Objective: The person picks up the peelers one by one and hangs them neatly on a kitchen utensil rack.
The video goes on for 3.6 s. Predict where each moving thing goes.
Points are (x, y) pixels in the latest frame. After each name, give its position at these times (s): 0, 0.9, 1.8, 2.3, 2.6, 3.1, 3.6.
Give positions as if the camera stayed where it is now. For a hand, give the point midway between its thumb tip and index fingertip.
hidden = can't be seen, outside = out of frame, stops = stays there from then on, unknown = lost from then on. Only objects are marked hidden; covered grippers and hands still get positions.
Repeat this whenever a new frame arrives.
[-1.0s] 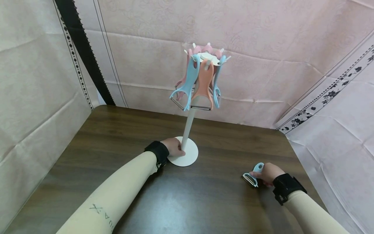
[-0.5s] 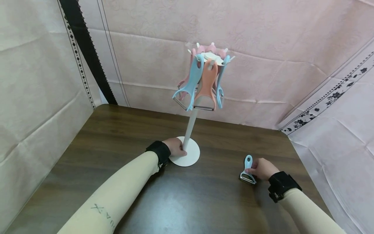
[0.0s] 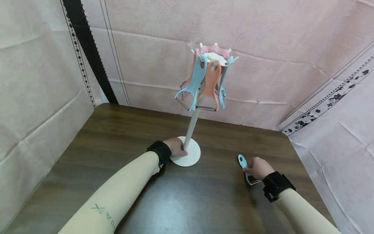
light blue peeler: (246, 170) (245, 167) (249, 118) (241, 89) (237, 85) (230, 84) (227, 85)
right hand: (245, 172) (244, 165) (251, 117) (243, 87) (239, 82) (232, 82) (230, 83)

